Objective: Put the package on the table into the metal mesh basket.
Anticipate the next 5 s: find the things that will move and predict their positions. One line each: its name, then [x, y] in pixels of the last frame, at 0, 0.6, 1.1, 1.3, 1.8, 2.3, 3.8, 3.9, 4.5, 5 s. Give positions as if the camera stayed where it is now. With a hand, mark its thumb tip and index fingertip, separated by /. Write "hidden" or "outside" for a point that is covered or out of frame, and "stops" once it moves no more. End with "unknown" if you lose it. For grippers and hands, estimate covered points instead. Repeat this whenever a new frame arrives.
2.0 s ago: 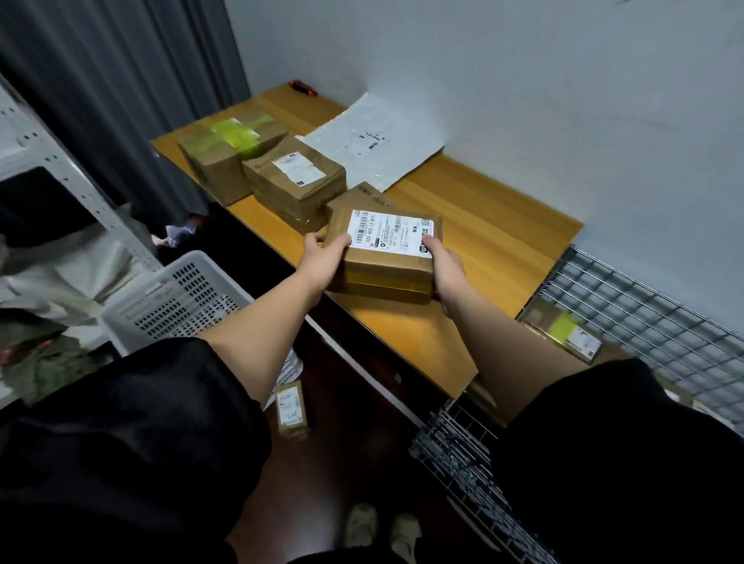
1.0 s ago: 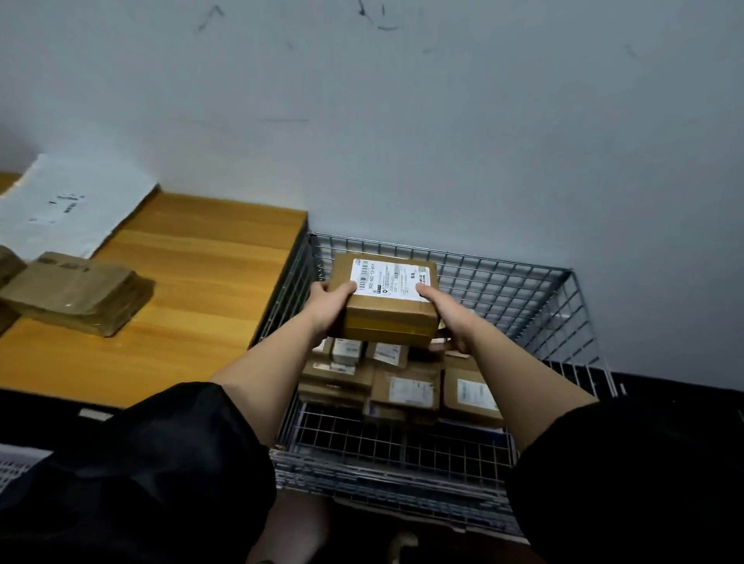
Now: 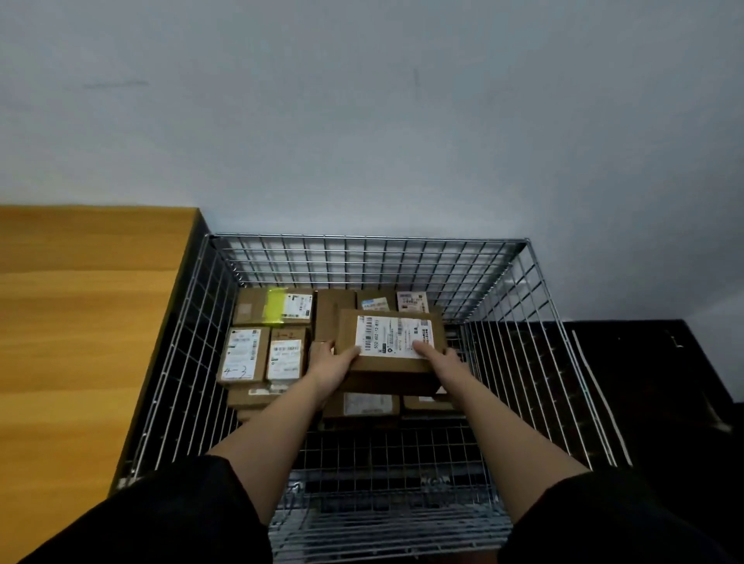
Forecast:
small cardboard box with white shipping label: [389, 345] [407, 357] [394, 361] stops
left hand: [360, 341]/[334, 341] [384, 362]/[367, 360] [375, 367]/[358, 365] [373, 371]/[356, 368] [368, 370]/[353, 368] [349, 348]/[337, 347] outside outside outside outside
right hand: [415, 342]/[437, 348] [424, 356]/[445, 365] [406, 360]/[423, 364] [403, 366]/[422, 363] [400, 361]/[421, 363] [412, 344]/[430, 335] outside outside outside outside

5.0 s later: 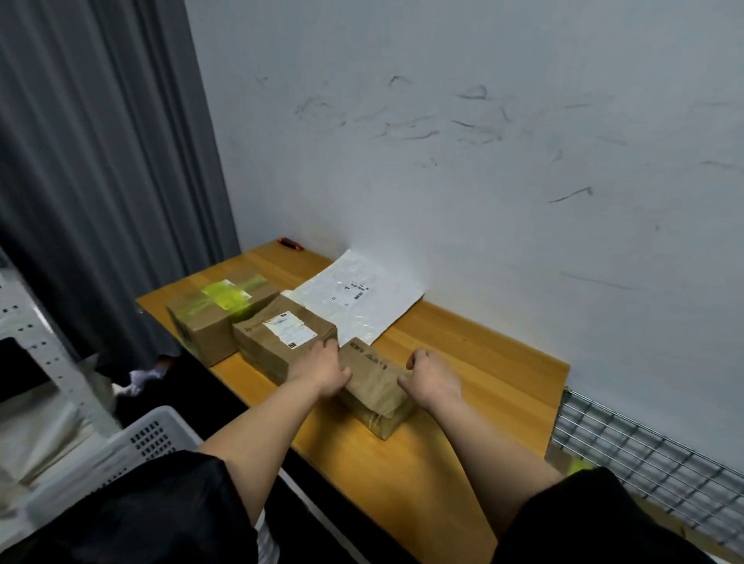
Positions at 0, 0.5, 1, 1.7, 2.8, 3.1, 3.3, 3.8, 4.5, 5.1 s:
plain cardboard box with black printed text: [374, 386] [370, 377] [374, 381] [471, 382] outside outside outside outside outside outside
left hand: [349, 361]/[334, 342] [354, 363]/[343, 342] [354, 363]/[341, 341] [442, 346]/[429, 340] outside outside outside outside outside outside
right hand: [400, 371]/[410, 358] [393, 373]/[410, 361] [396, 388]/[424, 394] [514, 389]/[532, 411] outside outside outside outside outside outside

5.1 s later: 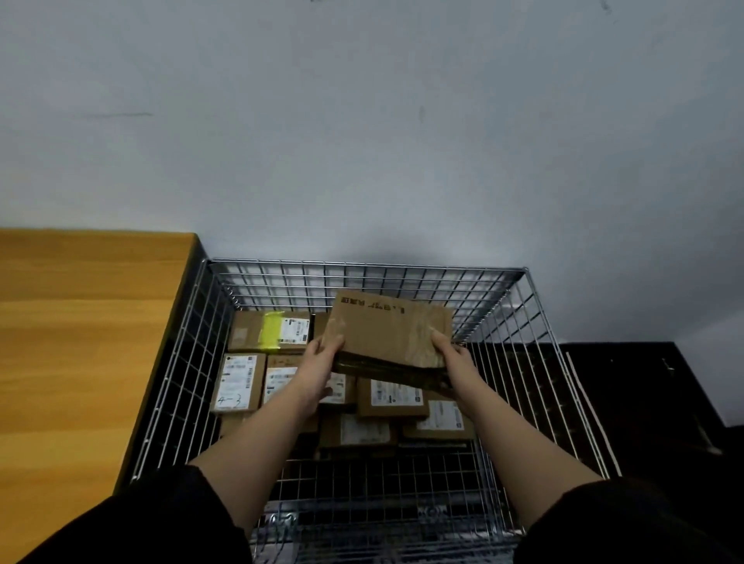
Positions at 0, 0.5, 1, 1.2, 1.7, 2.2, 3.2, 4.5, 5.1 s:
plain cardboard box with black printed text: [387, 337] [419, 348] [472, 369] [475, 378] [458, 392] stops
left hand: [342, 333]/[331, 336] [368, 348]/[351, 342] [473, 382]/[454, 366] [470, 397]/[463, 382] [460, 423]/[445, 409] [449, 417]/[442, 407] [409, 389]/[400, 363] outside outside
right hand: [433, 336]/[442, 347] [446, 361]/[460, 369] [481, 396]/[511, 404] [473, 405]/[500, 416] [457, 422]/[479, 429] [463, 417]/[498, 421] [446, 384]/[455, 369] outside outside

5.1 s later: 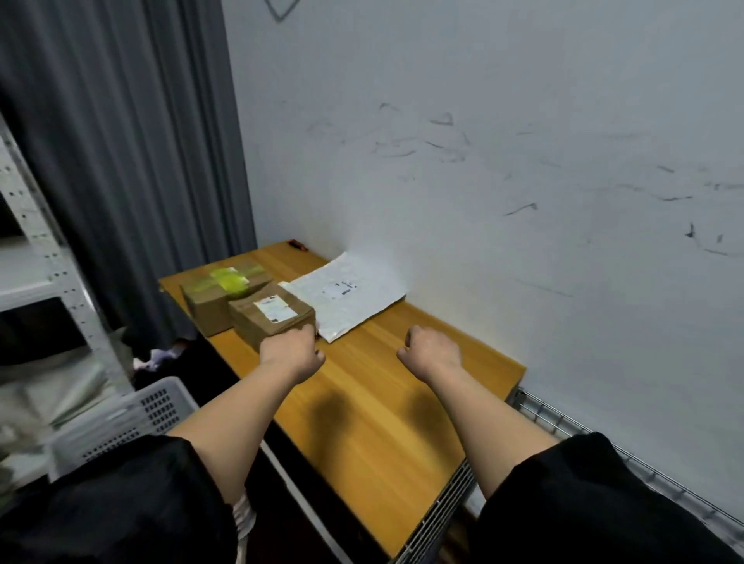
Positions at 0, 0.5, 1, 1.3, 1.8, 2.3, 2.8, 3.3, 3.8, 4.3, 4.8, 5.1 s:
worn cardboard box with white and pale yellow label: [272, 316] [272, 316] [272, 316] [270, 314] [274, 319] [293, 301] [433, 360] [551, 529] outside outside outside outside
left hand: [321, 343]/[307, 334] [243, 305]/[237, 302] [234, 299]/[228, 285] [249, 298]/[240, 287] [255, 296]/[239, 293] [264, 272]/[254, 278] [413, 330]/[394, 321] [522, 490]/[488, 457] [496, 554]/[455, 518] outside outside outside
right hand: [405, 342]/[411, 336] [305, 322]/[317, 321] [272, 311]/[297, 312] [283, 311]/[309, 322] [287, 316]/[301, 333] [328, 297]/[332, 317] [493, 366]/[488, 393] [633, 545]/outside outside outside outside outside

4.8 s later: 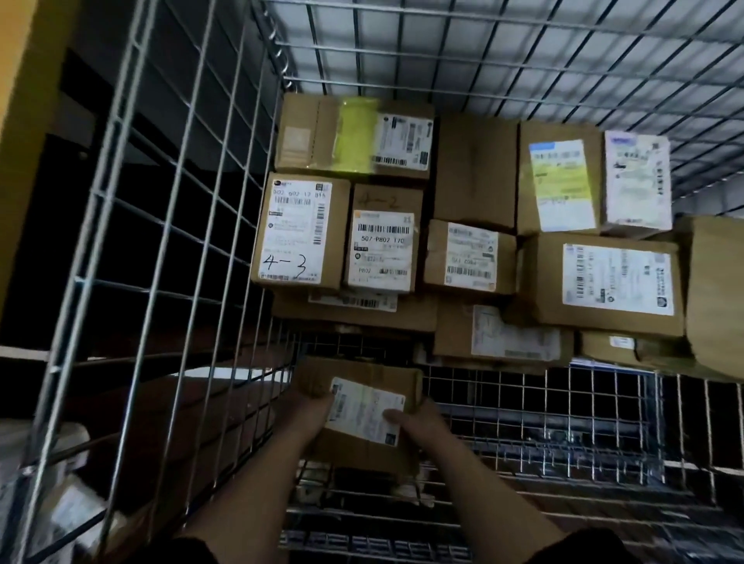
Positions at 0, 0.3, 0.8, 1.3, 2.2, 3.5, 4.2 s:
worn cardboard box with white and pale yellow label: [358, 415] [350, 402] [345, 385] [346, 390] [345, 409] stops
left hand: [341, 386]/[322, 387] [334, 387]/[289, 379] [346, 394]/[301, 359] [352, 412]/[309, 364] unknown
right hand: [380, 412]/[403, 402] [379, 390]/[404, 385] [395, 386]/[397, 375] [392, 387]/[403, 372] unknown

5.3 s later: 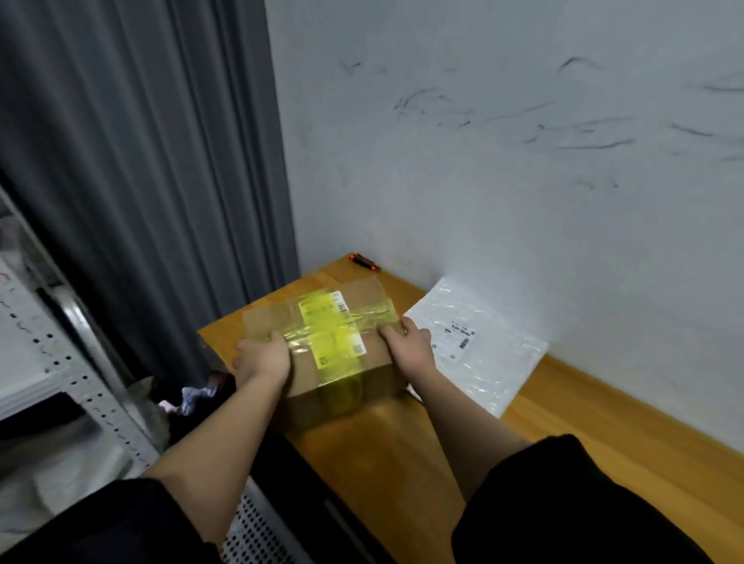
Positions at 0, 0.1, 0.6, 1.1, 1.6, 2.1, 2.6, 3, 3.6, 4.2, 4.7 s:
cardboard box with crossed yellow tape: [329, 349] [352, 360] [694, 563] hidden hidden outside outside outside outside outside outside
left hand: [271, 331]/[244, 344] [291, 333]/[263, 342] [565, 429]/[503, 405] outside unknown
right hand: [382, 321]/[394, 313] [410, 328]/[421, 322] outside unknown

